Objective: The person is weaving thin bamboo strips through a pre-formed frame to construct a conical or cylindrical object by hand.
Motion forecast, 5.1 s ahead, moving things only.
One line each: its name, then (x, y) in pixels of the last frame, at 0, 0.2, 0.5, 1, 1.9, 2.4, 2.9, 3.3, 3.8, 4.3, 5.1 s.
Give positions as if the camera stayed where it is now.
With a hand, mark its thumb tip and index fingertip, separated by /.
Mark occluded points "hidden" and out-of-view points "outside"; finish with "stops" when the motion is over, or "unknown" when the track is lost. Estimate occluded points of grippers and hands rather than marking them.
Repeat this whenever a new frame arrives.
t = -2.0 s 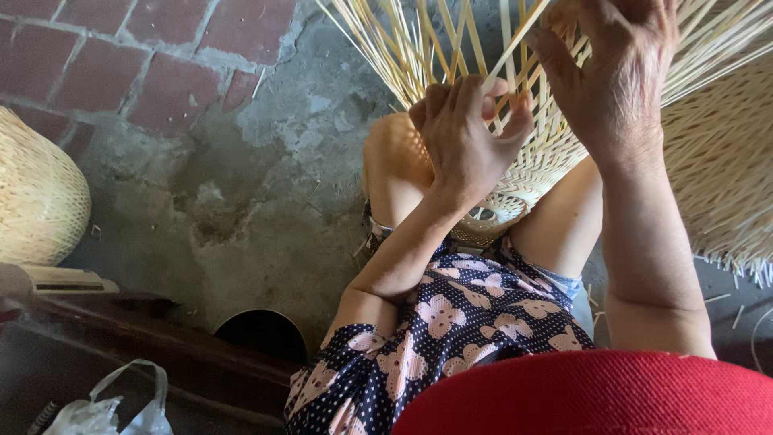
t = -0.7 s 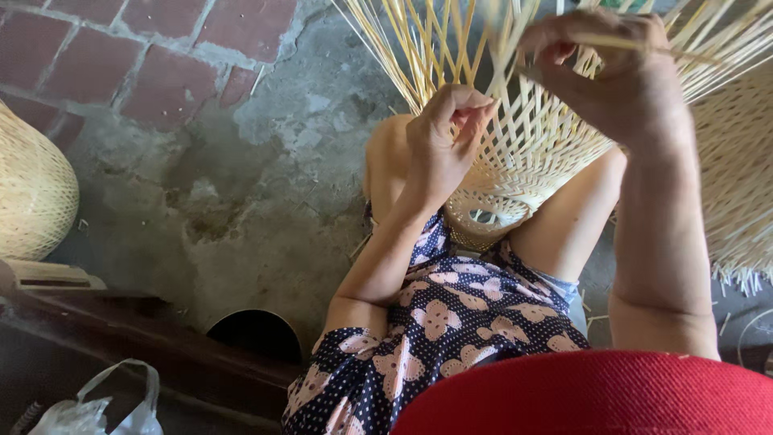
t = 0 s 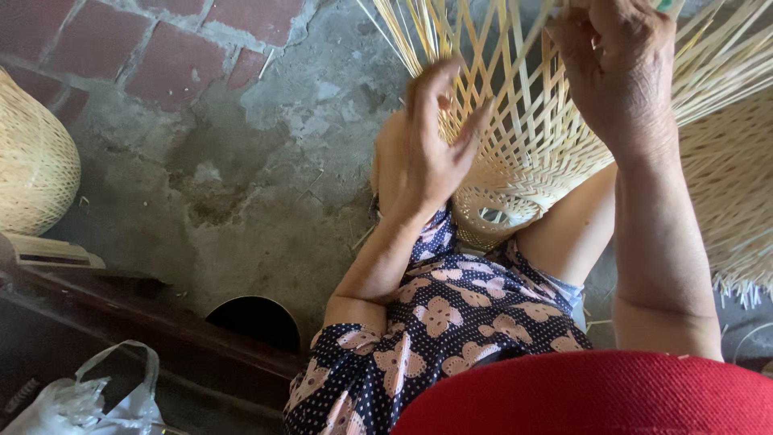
partly woven bamboo basket: (522, 133) (523, 131) (532, 129) (571, 132) (575, 135) (576, 136) (564, 136) (558, 129) (567, 116) (552, 125) (552, 130)
left hand: (491, 103)/(462, 72) (487, 96)/(473, 73) (489, 100)/(480, 98) (568, 115)/(569, 63) (566, 105)/(565, 96) (563, 100)/(563, 85) (557, 105)/(563, 90) (555, 86)/(546, 79) (576, 139)/(562, 79) (528, 72)/(503, 23) (550, 92)/(548, 54)
right hand: (569, 24)/(577, 35) (577, 21)/(589, 38) (628, 26)/(619, 39) (710, 37)/(691, 40) (595, 57)/(633, 43) (664, 30)/(683, 27) (570, 46)/(598, 12) (623, 49)/(636, 31) (635, 27)/(642, 17) (639, 33)/(651, 15) (629, 24)/outside

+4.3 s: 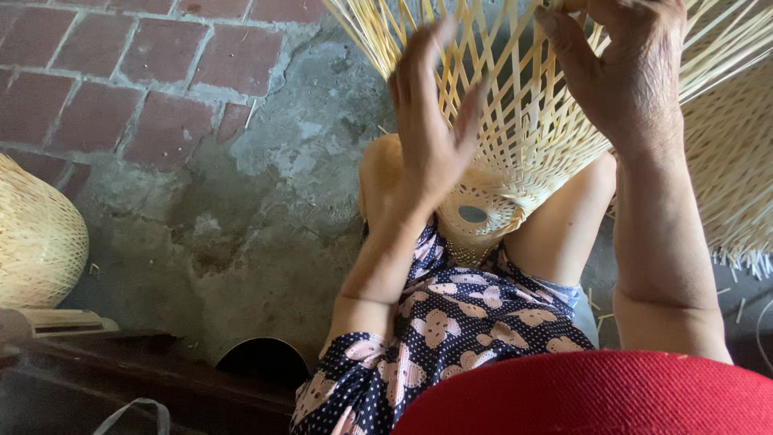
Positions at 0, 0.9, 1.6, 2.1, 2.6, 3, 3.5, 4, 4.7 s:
partly woven bamboo basket: (510, 130) (511, 135) (508, 143) (509, 137) (508, 137) (502, 134) (497, 129) (506, 117) (570, 96)
left hand: (479, 86)/(443, 47) (502, 100)/(492, 67) (508, 102)/(506, 92) (499, 103)/(495, 89) (492, 103)/(496, 91) (493, 93)/(483, 87) (428, 74)/(397, 51) (451, 75)/(441, 82) (554, 33)/(552, 27)
right hand: (571, 38)/(578, 21) (562, 31)/(563, 8) (534, 41)/(537, 27) (558, 11)/(574, 3) (490, 46)/(509, 15) (499, 54)/(518, 42) outside (683, 4)/(663, 15) unknown

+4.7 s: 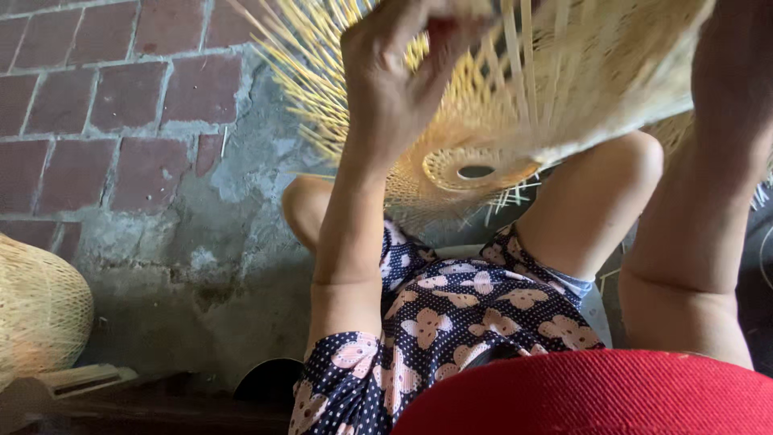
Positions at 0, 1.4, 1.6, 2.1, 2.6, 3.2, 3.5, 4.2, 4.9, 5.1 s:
partly woven bamboo basket: (507, 94) (495, 127) (495, 129) (492, 130) (489, 131) (497, 128) (502, 132) (507, 132) stops
left hand: (479, 36)/(476, 30) (465, 104)/(454, 102) (465, 107)/(459, 82) (491, 109)/(482, 99) (486, 107)/(475, 89) (487, 99)/(485, 83) (479, 108)/(486, 70) (476, 102)/(477, 69) (479, 101)/(477, 63) (478, 105)/(481, 63)

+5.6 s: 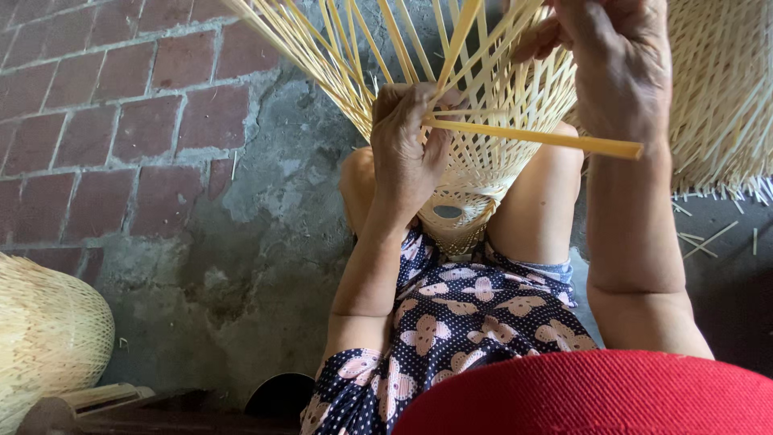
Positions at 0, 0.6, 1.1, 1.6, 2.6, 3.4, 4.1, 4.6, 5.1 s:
partly woven bamboo basket: (478, 140) (467, 140) (468, 144) (470, 139) (462, 143) (452, 139) (451, 138) (441, 132) (447, 130)
left hand: (456, 115)/(454, 80) (464, 117)/(461, 108) (467, 116)/(464, 116) (454, 110)/(450, 99) (450, 110)/(443, 105) (433, 104)/(421, 99) (418, 107)/(407, 94) (368, 102)/(328, 70) (392, 93)/(366, 83)
right hand: (569, 3)/(553, 14) (517, 42)/(538, 26) (457, 65)/(480, 53) (494, 38)/(518, 32) (498, 46)/(501, 4) (437, 83)/(446, 58) (477, 39)/(481, 33) (494, 32)/(510, 32) (532, 24)/(535, 18)

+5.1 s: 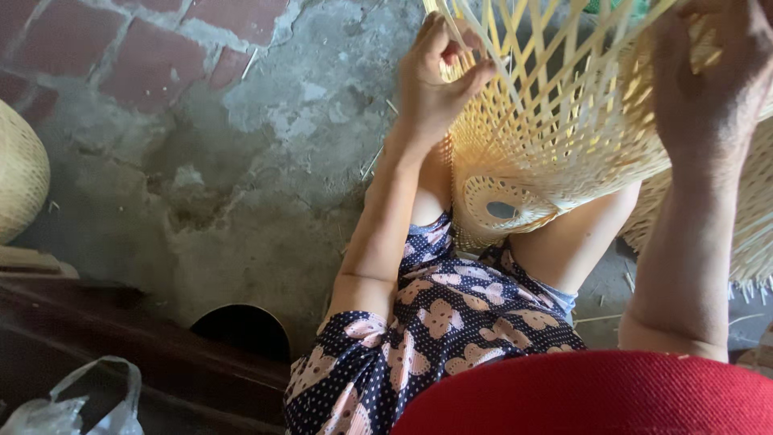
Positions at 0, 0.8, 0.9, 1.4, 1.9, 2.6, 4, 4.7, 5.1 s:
partly woven bamboo basket: (537, 123) (545, 129) (551, 131) (565, 135) (569, 133) (577, 138) (578, 131) (585, 135) (599, 135)
left hand: (496, 65)/(478, 43) (506, 102)/(494, 85) (505, 84)/(499, 69) (533, 85)/(534, 71) (623, 99)/(627, 72) (614, 128)/(614, 104) (586, 98)/(595, 72) (569, 101)/(597, 77) (583, 95)/(619, 55)
right hand: (678, 49)/(683, 45) (673, 48)/(670, 38) (667, 45)/(664, 38) (664, 48)/(668, 40) (725, 58)/(713, 88) (700, 73)/(706, 73) (732, 26)/(727, 42) (768, 24)/(745, 56) (708, 49)/(714, 45)

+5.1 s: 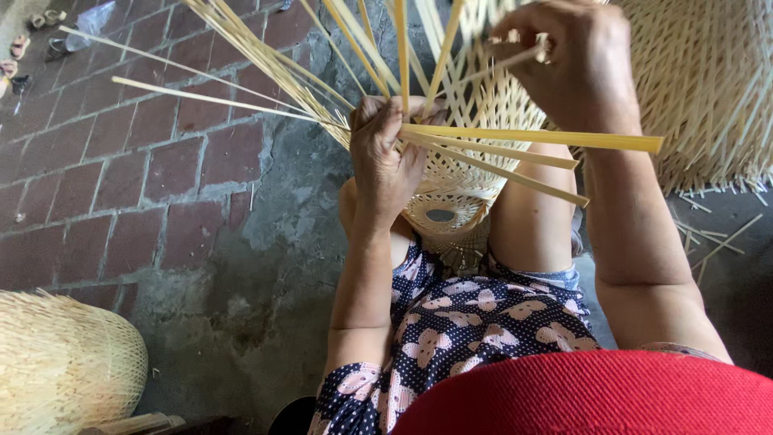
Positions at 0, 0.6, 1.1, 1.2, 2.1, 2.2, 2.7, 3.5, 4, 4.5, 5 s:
partly woven bamboo basket: (459, 147) (455, 150) (456, 148) (456, 149) (441, 154) (432, 154) (432, 151) (437, 145) (435, 143) (441, 144) (434, 148)
left hand: (433, 122)/(416, 97) (425, 131)/(409, 106) (430, 126)/(417, 101) (431, 126)/(414, 102) (435, 127)/(425, 116) (436, 125)/(426, 116) (426, 117)/(411, 101) (418, 121)/(412, 115) (421, 117)/(408, 106) (407, 122)/(406, 118) (415, 125)/(407, 126)
right hand: (504, 43)/(504, 40) (493, 42)/(500, 40) outside/(486, 8) outside/(483, 7) (450, 75)/(466, 62) (440, 90)/(453, 71) (456, 71)/(461, 51) (420, 74)/(428, 59) (444, 69)/(454, 49) (425, 46)/(427, 20) (383, 76)/(387, 51)

